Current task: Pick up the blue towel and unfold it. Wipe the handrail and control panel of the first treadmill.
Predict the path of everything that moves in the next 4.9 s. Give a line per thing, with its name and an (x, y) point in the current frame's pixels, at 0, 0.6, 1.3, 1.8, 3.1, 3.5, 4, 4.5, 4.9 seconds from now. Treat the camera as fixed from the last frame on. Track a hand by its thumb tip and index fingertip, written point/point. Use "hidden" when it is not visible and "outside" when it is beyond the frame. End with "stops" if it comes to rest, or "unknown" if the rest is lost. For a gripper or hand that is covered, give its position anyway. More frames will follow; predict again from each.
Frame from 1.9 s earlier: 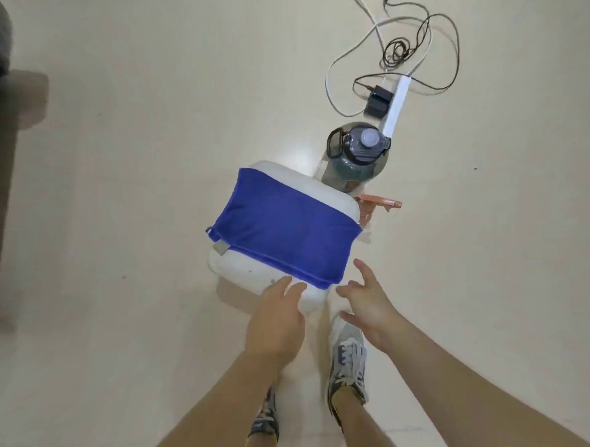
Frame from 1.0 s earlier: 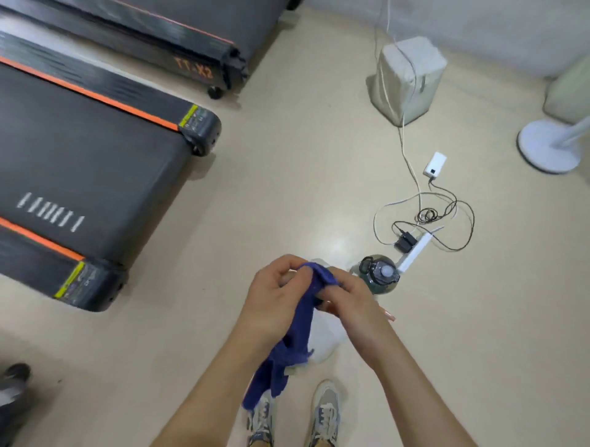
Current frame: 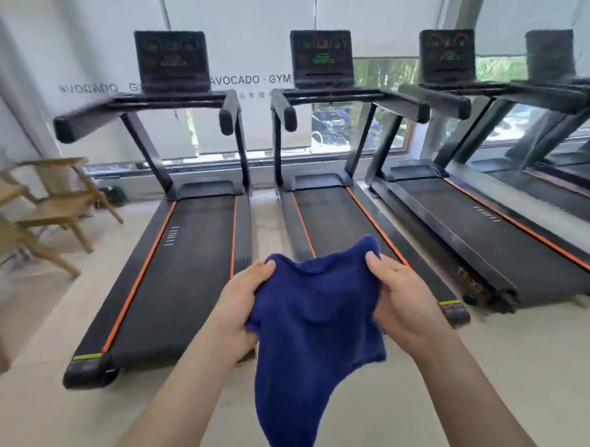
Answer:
blue towel: (313, 327) (108, 291) (133, 181) (132, 146) (215, 93) (235, 107) (230, 112) (227, 112) (227, 118)
left hand: (277, 265)/(290, 268) (99, 238)/(112, 230) (109, 169)/(106, 165) (117, 117)/(121, 120) (213, 70)/(212, 73) (235, 86)/(238, 83) (234, 97)/(232, 102) stops
right hand: (364, 255)/(345, 260) (113, 256)/(99, 234) (133, 158)/(131, 159) (140, 122)/(135, 115) (223, 81)/(218, 76) (241, 93)/(241, 96) (228, 96)/(235, 101) (225, 97)/(230, 101) (219, 107)/(234, 104)

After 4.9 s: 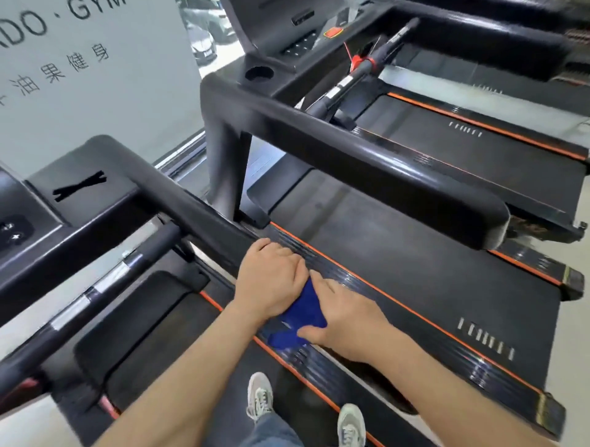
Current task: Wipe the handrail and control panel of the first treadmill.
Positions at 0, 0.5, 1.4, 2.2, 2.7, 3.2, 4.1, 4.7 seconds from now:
blue towel: (301, 313) (287, 309) (270, 289) (181, 220) (169, 219) (210, 255) (243, 257) (297, 301)
left hand: (299, 257)/(289, 276) (285, 253)/(277, 264) (263, 232)/(262, 237) (147, 251)/(144, 261) (149, 247)/(145, 260) (148, 243)/(144, 249) (191, 231)/(192, 238) (255, 259)/(235, 265)
right hand: (296, 327)/(307, 265) (266, 301)/(294, 262) (257, 276)/(274, 235) (189, 208)/(189, 188) (134, 198)/(159, 162) (201, 250)/(207, 194) (188, 209)/(212, 202) (245, 247)/(265, 267)

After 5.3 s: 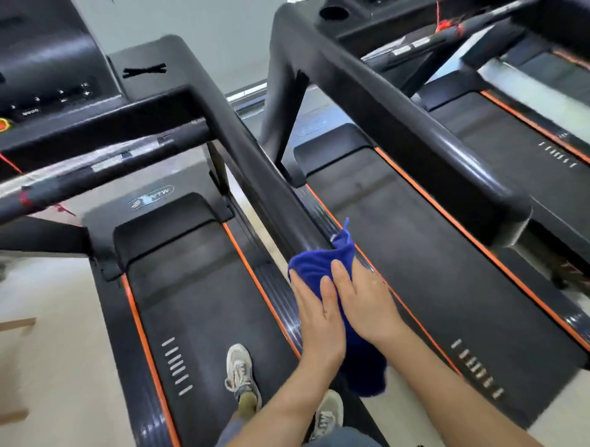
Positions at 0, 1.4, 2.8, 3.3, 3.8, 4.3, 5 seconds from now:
blue towel: (343, 309) (321, 275) (253, 182) (228, 139) (198, 103) (209, 129) (194, 78)
left hand: (327, 271)/(292, 261) (330, 226)/(313, 235) (276, 137)/(257, 151) (209, 110)/(211, 109) (168, 112)/(165, 126) (164, 104)/(168, 88) (162, 81)/(165, 62)
right hand: (335, 259)/(331, 270) (362, 275)/(348, 296) (281, 178)/(301, 204) (208, 118)/(232, 97) (194, 73)/(205, 64) (196, 89)/(221, 93) (202, 66)/(194, 55)

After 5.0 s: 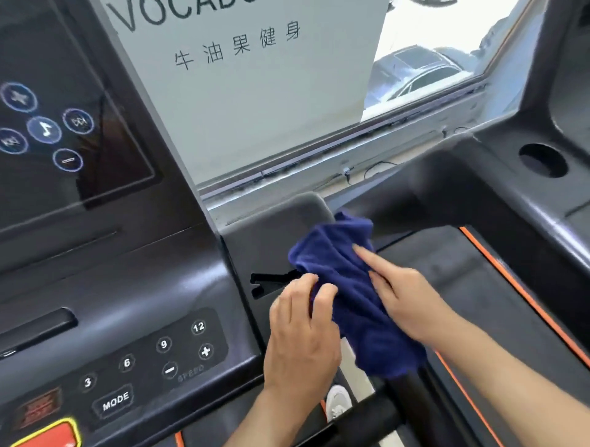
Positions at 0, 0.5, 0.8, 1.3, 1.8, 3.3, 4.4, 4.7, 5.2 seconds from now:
blue towel: (355, 290) (329, 266) (306, 266) (301, 258) (321, 259) (341, 280) (331, 277) (328, 278) (326, 280)
left hand: (320, 319)/(327, 288) (319, 317)/(326, 300) (302, 333)/(301, 319) (264, 323)/(254, 289) (263, 325)/(256, 295) (351, 236)/(346, 211) (269, 357)/(268, 342) (267, 376)/(273, 345) (271, 379)/(274, 348)
right hand: (370, 273)/(354, 246) (288, 204)/(289, 203) (277, 241)/(274, 212) (265, 267)/(251, 238) (281, 196)/(294, 206) (342, 233)/(332, 230) (287, 299)/(281, 289) (267, 279)/(263, 266) (267, 282)/(255, 262)

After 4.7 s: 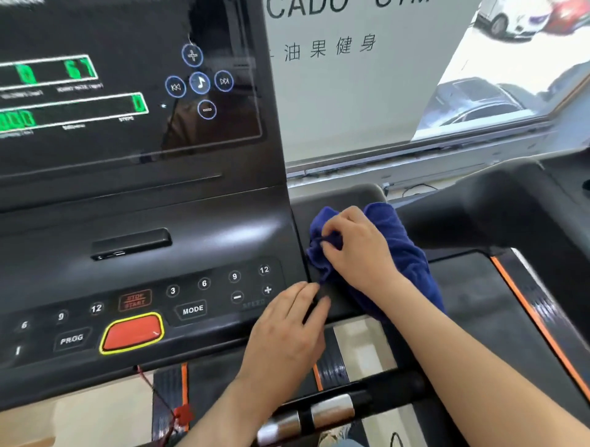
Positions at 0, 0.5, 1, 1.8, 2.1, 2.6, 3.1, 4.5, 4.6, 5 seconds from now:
blue towel: (380, 253) (378, 254) (386, 268) (388, 263) (390, 269) (390, 271) (365, 262) (429, 321) (437, 338) (406, 316)
left hand: (313, 323)/(321, 300) (316, 326)/(322, 302) (321, 297)/(321, 288) (300, 257)/(287, 235) (296, 260)/(289, 251) (302, 264)/(287, 241) (305, 269)/(288, 243) (366, 276)/(357, 255) (370, 307)/(374, 280) (321, 424)/(317, 397)
right hand: (325, 244)/(323, 232) (324, 247)/(318, 227) (329, 253)/(331, 256) (320, 257)/(311, 261) (339, 254)/(333, 255) (316, 272)/(311, 246) (328, 264)/(317, 236) (420, 268)/(409, 251) (429, 283)/(426, 263) (344, 294)/(342, 266)

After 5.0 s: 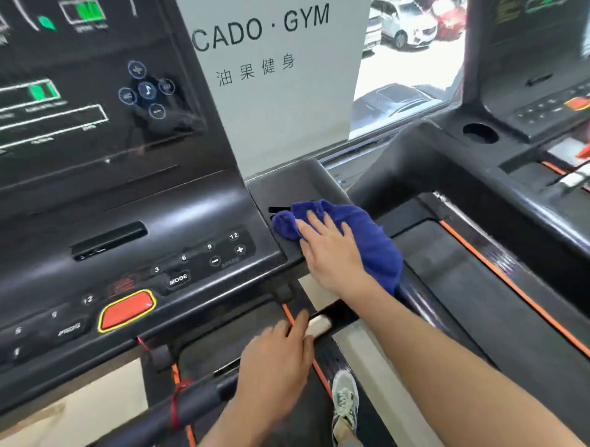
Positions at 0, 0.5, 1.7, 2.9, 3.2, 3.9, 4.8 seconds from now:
blue towel: (355, 241) (341, 289) (334, 325) (287, 364) (331, 329) (272, 376) (198, 394)
left hand: (308, 340)/(302, 328) (285, 344)/(265, 362) (320, 327)/(306, 325) (185, 406)/(188, 383) (180, 415)/(181, 375) (180, 427)/(167, 396) outside/(146, 419)
right hand: (304, 238)/(298, 219) (355, 297)/(338, 282) (349, 313)/(346, 307) (187, 392)/(207, 395) (312, 308)/(322, 315) (214, 377)/(218, 390) (154, 414)/(166, 403)

